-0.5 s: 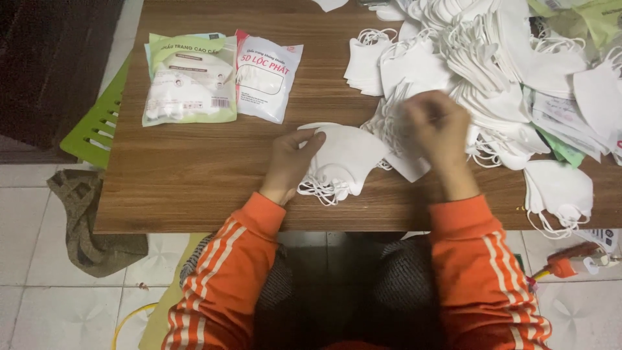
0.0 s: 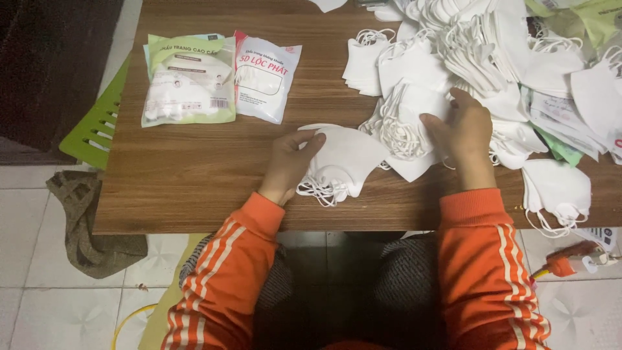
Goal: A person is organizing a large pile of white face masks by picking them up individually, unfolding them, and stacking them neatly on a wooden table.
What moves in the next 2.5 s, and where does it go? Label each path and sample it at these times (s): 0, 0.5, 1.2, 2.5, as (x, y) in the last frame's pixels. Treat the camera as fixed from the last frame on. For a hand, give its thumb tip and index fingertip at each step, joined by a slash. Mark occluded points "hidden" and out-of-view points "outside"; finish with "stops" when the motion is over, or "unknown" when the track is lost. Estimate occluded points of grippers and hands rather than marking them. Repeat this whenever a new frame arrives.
white face mask: (424, 111) (422, 108) (347, 154) (350, 157)
right hand: (426, 117)/(454, 96) (443, 101)/(452, 92) (361, 138)/(364, 132) (431, 109)/(449, 89)

